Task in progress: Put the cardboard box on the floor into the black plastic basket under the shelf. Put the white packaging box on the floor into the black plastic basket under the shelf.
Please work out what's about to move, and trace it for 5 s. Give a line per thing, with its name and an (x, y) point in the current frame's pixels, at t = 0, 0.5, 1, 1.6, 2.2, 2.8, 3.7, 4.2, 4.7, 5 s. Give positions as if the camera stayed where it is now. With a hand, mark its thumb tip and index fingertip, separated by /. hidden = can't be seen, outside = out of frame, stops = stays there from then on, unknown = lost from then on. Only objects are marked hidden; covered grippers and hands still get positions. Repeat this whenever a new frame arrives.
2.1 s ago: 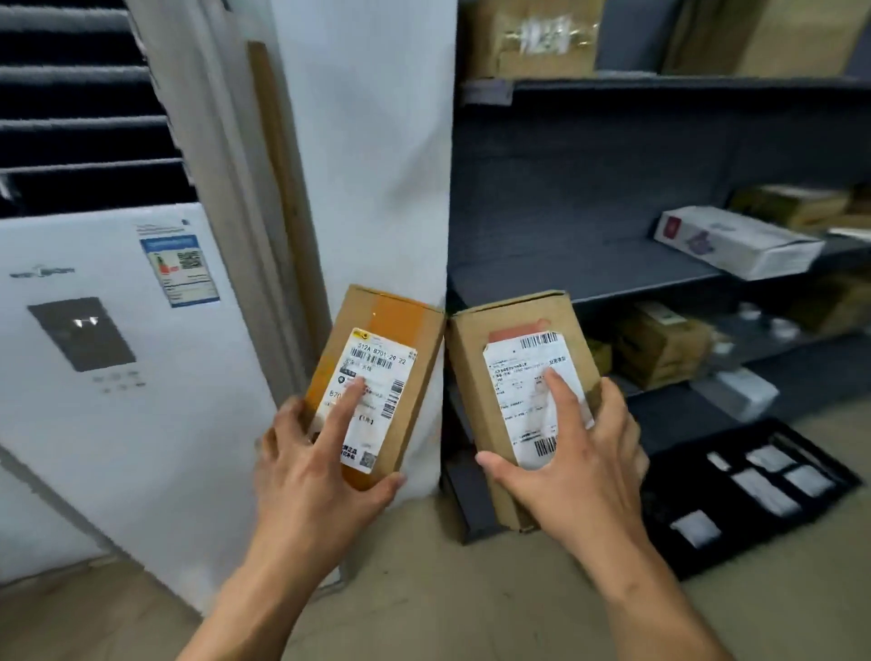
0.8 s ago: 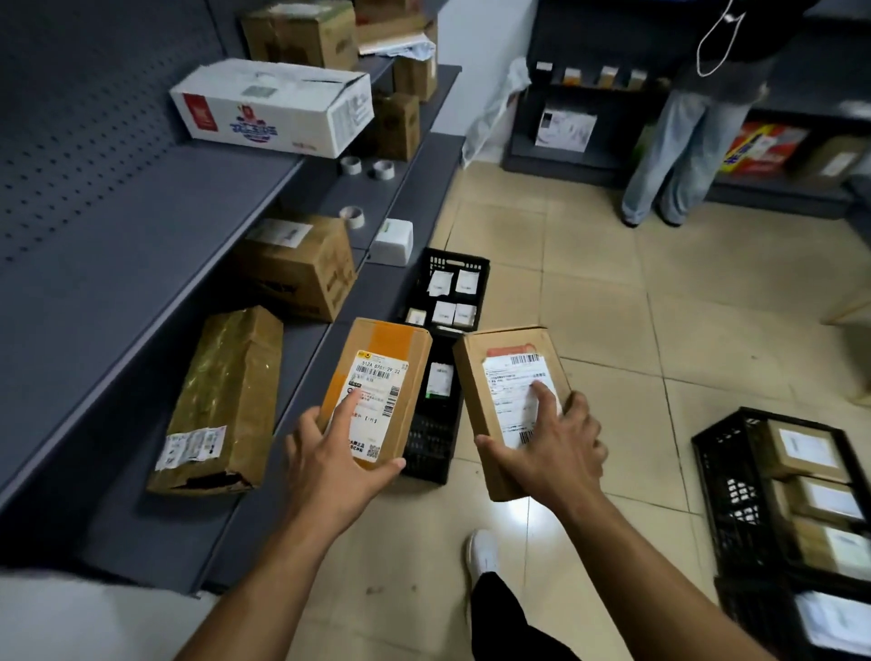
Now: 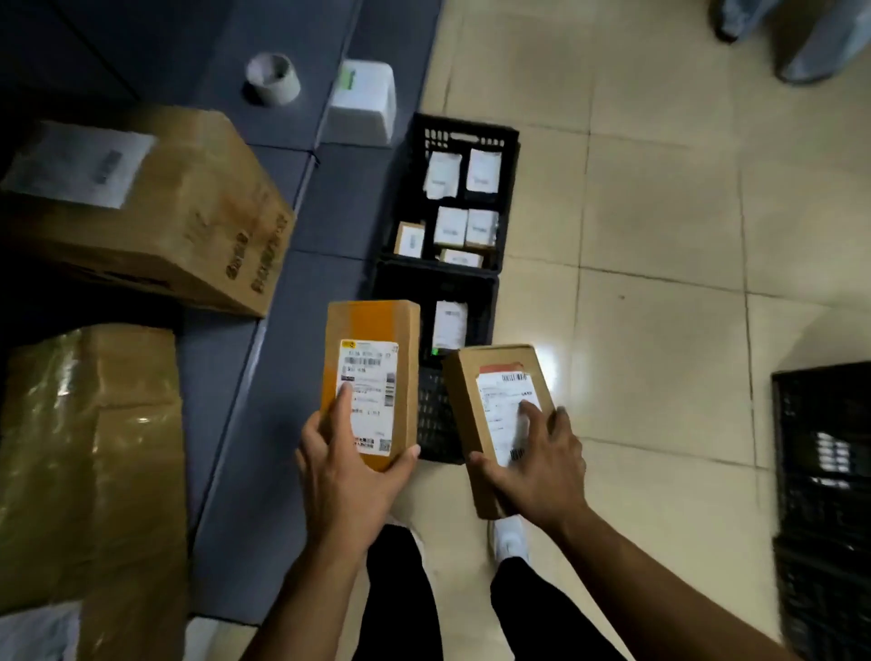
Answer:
cardboard box with orange tape: (370, 382) (373, 332) (362, 352) (396, 329) (450, 320) (454, 317) (454, 317) hidden hidden hidden
cardboard box with red mark and white label: (501, 423) (430, 352) (448, 325) (451, 322) (467, 347) hidden hidden hidden hidden hidden
left hand: (416, 451)/(343, 381) (393, 384)/(359, 331) (391, 406)/(357, 350) (416, 374)/(384, 333) (464, 352)/(438, 319) (460, 342)/(439, 297) unknown
right hand: (472, 451)/(526, 404) (399, 359)/(441, 340) (415, 329)/(453, 316) (444, 334)/(464, 309) (489, 354)/(495, 320) (469, 332)/(488, 291) unknown

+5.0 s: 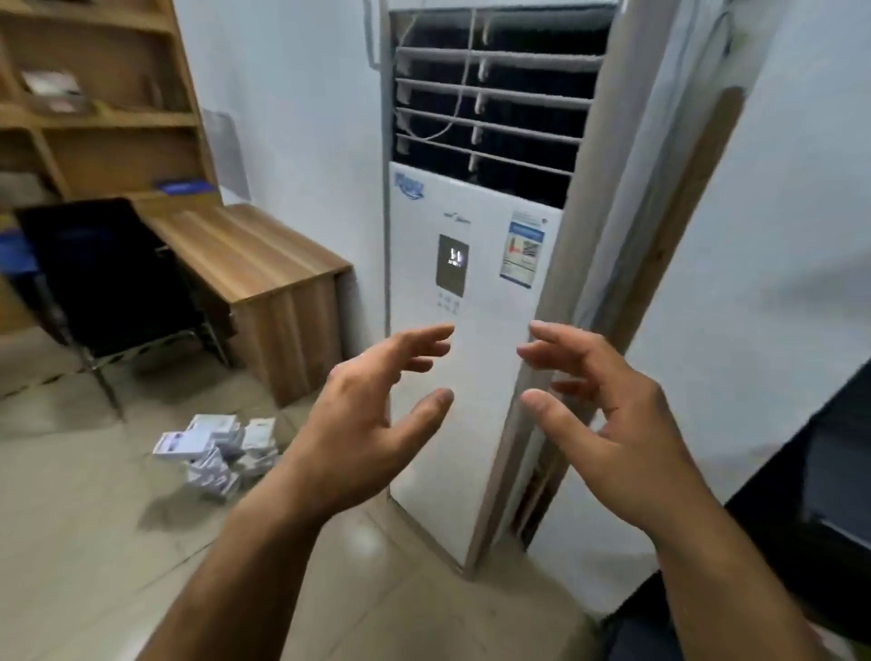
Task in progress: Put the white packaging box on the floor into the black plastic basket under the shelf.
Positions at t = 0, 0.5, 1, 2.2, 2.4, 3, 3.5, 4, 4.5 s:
left hand: (450, 392)/(450, 326) (115, 401)/(112, 363) (10, 370)/outside (53, 336)/(65, 307) (54, 339)/(69, 316) (131, 432)/(139, 416) (170, 431)/(165, 429) (180, 433)/(183, 440) (179, 433)/(183, 438)
right hand: (531, 392)/(534, 324) (214, 343)/(217, 314) (129, 317)/(130, 300) (141, 315)/(142, 303) (140, 325)/(146, 313) (178, 428)/(187, 418) (202, 442)/(224, 437) (211, 440)/(212, 450) (207, 436)/(207, 442)

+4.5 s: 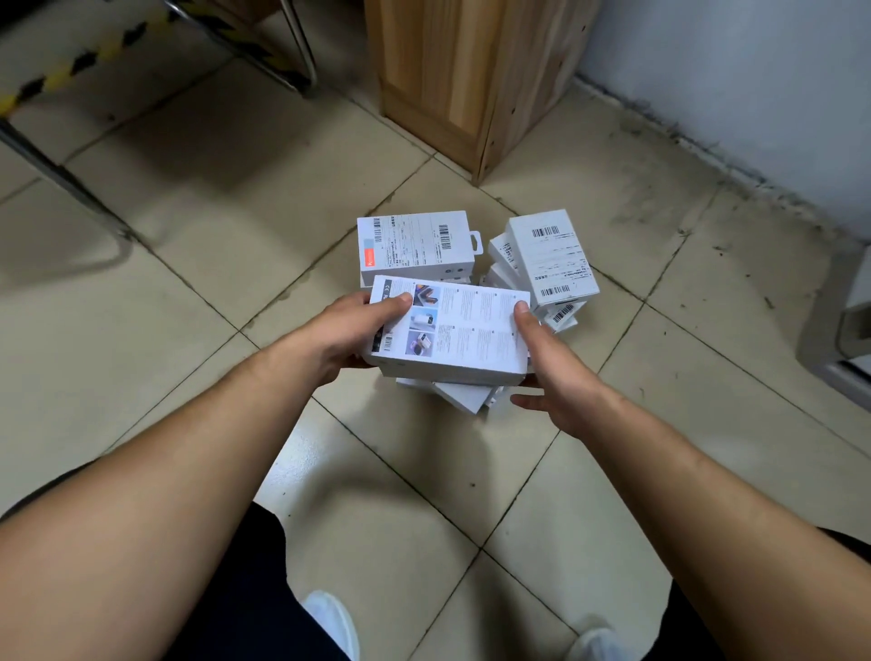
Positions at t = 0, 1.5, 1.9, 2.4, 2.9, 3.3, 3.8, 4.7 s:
white packaging box with red mark at label top: (449, 324) (530, 243) (551, 230) (618, 245) (586, 256) (536, 228) (559, 271) (530, 246)
white packaging box with red mark at label bottom: (449, 375) (633, 303) (594, 303) (643, 335) (654, 323) (636, 301) (651, 324) (670, 291)
left hand: (410, 297)/(412, 306) (498, 282)/(483, 256) (532, 307)/(521, 218) (618, 313)/(604, 258) (601, 309)/(590, 245) (513, 259)/(526, 228) (561, 304)/(556, 243) (535, 280)/(527, 211)
right hand: (521, 302)/(502, 315) (739, 240)/(695, 248) (672, 293)/(648, 277) (698, 258)/(640, 250) (730, 260)/(662, 237) (727, 260)/(656, 242) (681, 278)/(679, 285) (774, 229)/(808, 185)

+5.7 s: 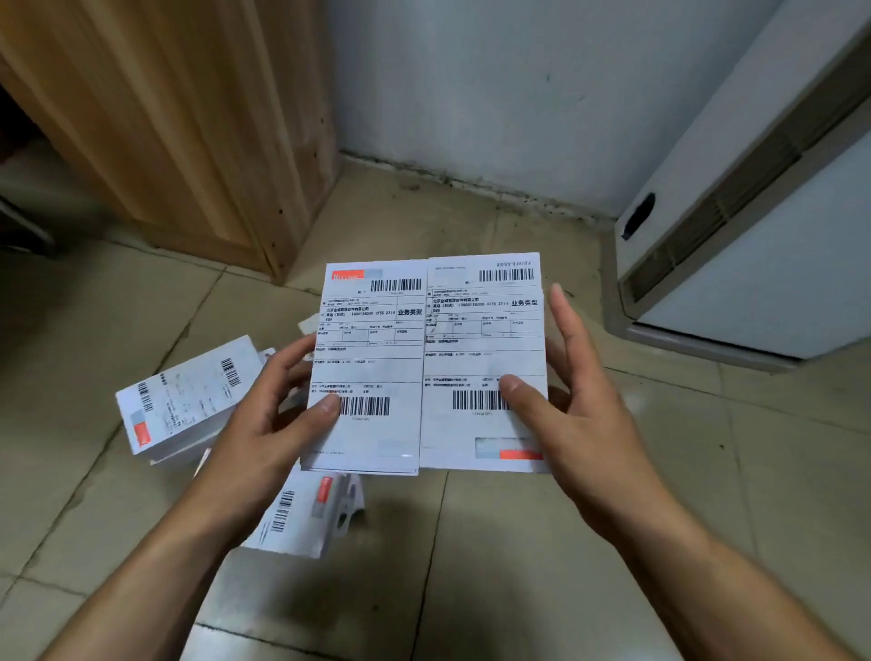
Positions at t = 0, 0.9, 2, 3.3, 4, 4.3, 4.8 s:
white packaging box with red mark at label top: (369, 365) hidden hidden hidden hidden outside outside
white packaging box with red mark at label bottom: (485, 361) hidden hidden hidden hidden outside outside

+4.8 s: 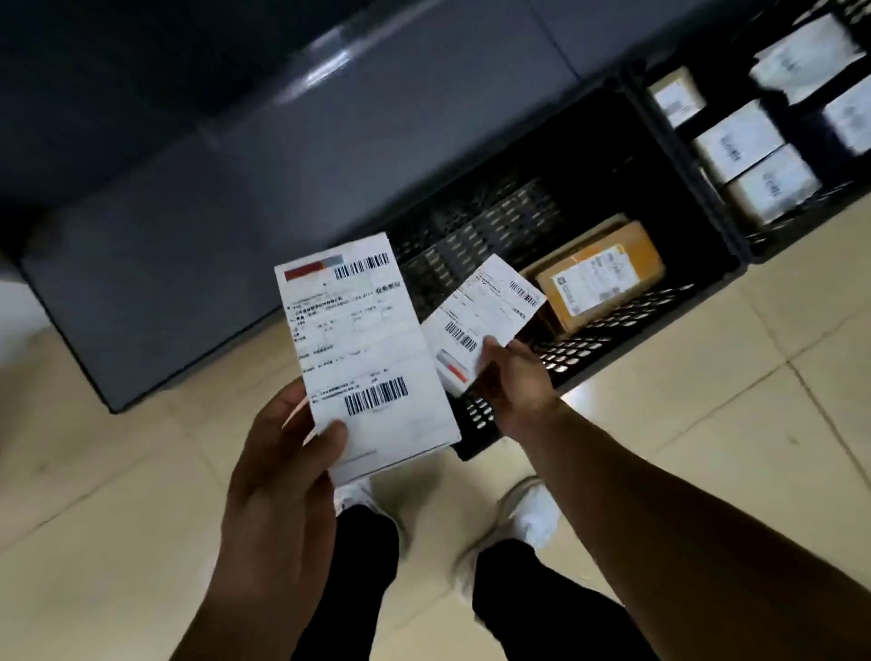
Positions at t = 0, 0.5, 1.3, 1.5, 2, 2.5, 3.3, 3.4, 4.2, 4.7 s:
white packaging box with red mark at label top: (365, 357) (367, 239) (385, 169) (401, 173) (435, 218) (429, 284) (420, 271) (422, 271) (489, 252) (489, 252)
white packaging box with red mark at label bottom: (476, 323) (461, 284) (425, 281) (428, 276) (392, 275) (392, 275) hidden hidden hidden hidden
left hand: (342, 437)/(332, 385) (343, 264)/(334, 230) (363, 176)/(339, 136) (383, 183)/(368, 139) (410, 222)/(422, 186) (362, 221)/(387, 160) (397, 227)/(403, 169) (393, 231)/(405, 175) (509, 281)/(516, 192) unknown
right hand: (478, 346)/(474, 339) (448, 302)/(454, 297) (426, 306)/(447, 284) (433, 292)/(455, 286) (462, 229)/(457, 223) (440, 294)/(437, 296) (424, 283)/(427, 287) (426, 282)/(429, 289) (492, 305)/(495, 251) unknown

